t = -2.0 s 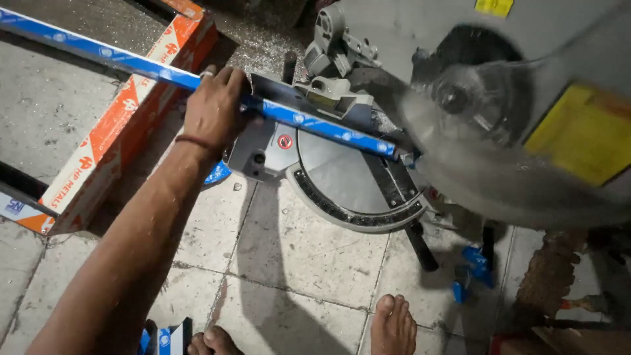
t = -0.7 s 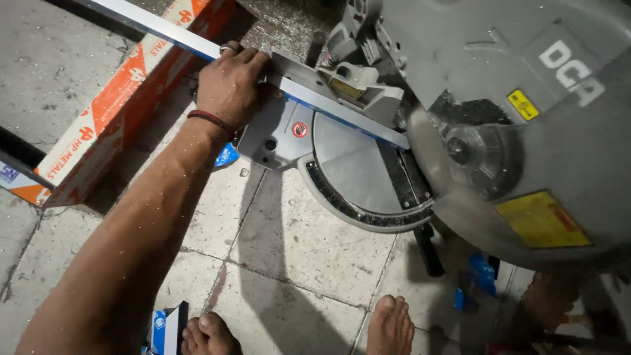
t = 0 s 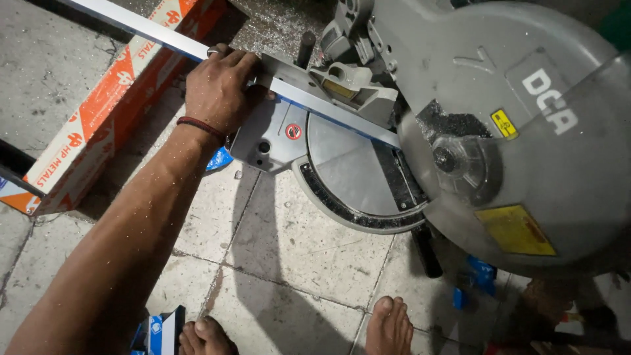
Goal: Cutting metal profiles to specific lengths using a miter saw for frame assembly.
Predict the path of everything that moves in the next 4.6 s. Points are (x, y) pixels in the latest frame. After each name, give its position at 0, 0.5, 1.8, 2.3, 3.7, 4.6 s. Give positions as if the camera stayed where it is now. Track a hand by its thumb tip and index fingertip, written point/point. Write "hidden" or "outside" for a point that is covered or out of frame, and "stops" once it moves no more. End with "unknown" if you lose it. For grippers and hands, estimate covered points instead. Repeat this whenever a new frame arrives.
long metal profile with blue film: (227, 61) (225, 61) (212, 81) (237, 76) (252, 72) (243, 67)
gray DCA miter saw: (458, 153) (454, 158) (503, 104) (499, 105) (475, 147) (459, 158)
left hand: (268, 86)/(251, 73) (264, 91)/(252, 71) (277, 120)/(274, 99) (272, 103)/(258, 78) (271, 95)/(260, 65) (273, 95)/(258, 69)
right hand: (377, 313)/(392, 296) (385, 307)/(392, 295) (391, 310)/(387, 314) (408, 302)/(401, 312) (395, 287)/(389, 301) (390, 290)/(384, 306)

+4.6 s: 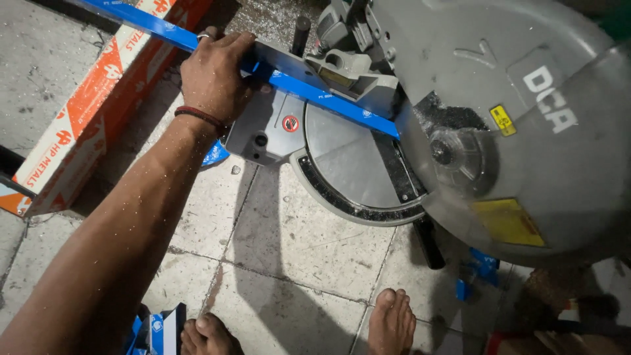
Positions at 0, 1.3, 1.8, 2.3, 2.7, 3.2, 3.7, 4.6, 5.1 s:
long metal profile with blue film: (232, 57) (268, 121) (316, 120) (377, 118) (209, 57) (200, 43) (201, 41) (191, 39) (179, 39)
gray DCA miter saw: (458, 148) (425, 95) (425, 95) (425, 95) (425, 95) (499, 98) (498, 97) (496, 100) (467, 134)
left hand: (265, 86)/(248, 58) (312, 77)/(314, 84) unknown
right hand: (389, 283)/(384, 299) (371, 323)/(380, 314) (416, 311)/(408, 311) (389, 304)/(386, 308) (396, 307)/(387, 313) (395, 296)/(387, 302) (389, 295)/(391, 296) (384, 292)/(393, 293) (382, 296)/(389, 293)

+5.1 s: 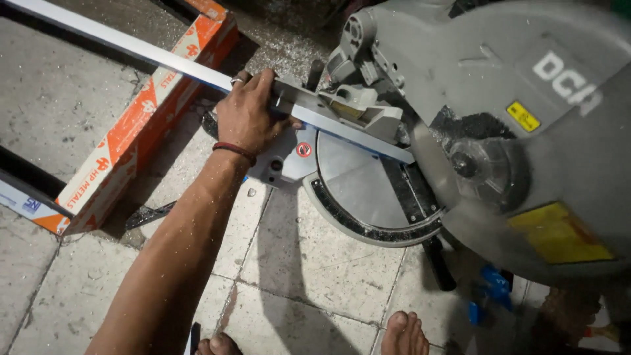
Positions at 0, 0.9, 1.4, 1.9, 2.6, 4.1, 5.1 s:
long metal profile with blue film: (212, 79) (220, 79) (225, 80) (224, 79) (207, 73) (263, 97) (278, 103)
gray DCA miter saw: (473, 158) (460, 168) (453, 170) (443, 171) (517, 94) (490, 114) (484, 129)
left hand: (302, 124)/(270, 86) (302, 124)/(271, 88) (296, 121)/(272, 90) (300, 122)/(274, 79) (305, 119)/(272, 86) (285, 112)/(271, 103) (289, 117)/(265, 99)
right hand: (397, 318)/(404, 315) (405, 315)/(397, 320) (406, 313)/(401, 320) (394, 305)/(408, 288) (395, 321)/(409, 312) (411, 312)/(409, 310) (409, 311)/(405, 314)

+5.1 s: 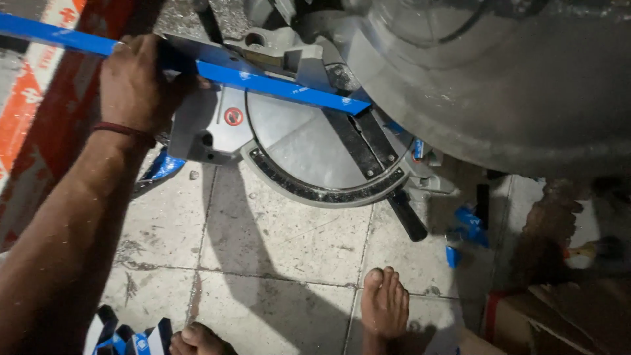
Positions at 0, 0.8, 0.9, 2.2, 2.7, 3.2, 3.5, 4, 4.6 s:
long metal profile with blue film: (182, 65) (199, 72) (200, 73) (182, 66) (138, 49) (116, 43) (106, 45) (129, 55) (134, 56)
gray DCA miter saw: (434, 59) (438, 58) (441, 56) (427, 109) (415, 118) (399, 113) (423, 92) (443, 9) (443, 28)
left hand: (203, 81)/(163, 62) (188, 77)/(166, 39) (191, 79)/(167, 40) (196, 73)/(162, 47) (196, 71)/(165, 51) (200, 73)/(162, 48) (196, 78)/(157, 41) (171, 76)/(155, 53) (198, 85)/(164, 54)
right hand: (378, 271)/(378, 273) (374, 271)/(382, 269) (374, 271)/(379, 270) (367, 265)/(378, 265) (366, 270)/(377, 268) (362, 269)/(372, 265) (356, 273)/(368, 265) (364, 292)/(377, 277) (364, 277)/(379, 267)

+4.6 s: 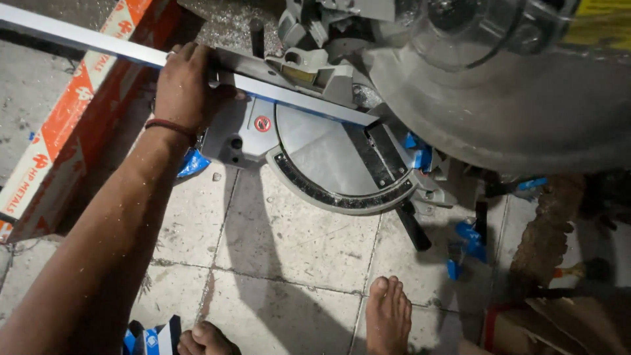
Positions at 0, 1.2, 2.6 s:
long metal profile with blue film: (187, 65) (223, 78) (212, 67)
gray DCA miter saw: (454, 59) (463, 73) (432, 134)
right hand: (374, 281)/(389, 273) (380, 272)/(381, 276) (377, 273)/(374, 281)

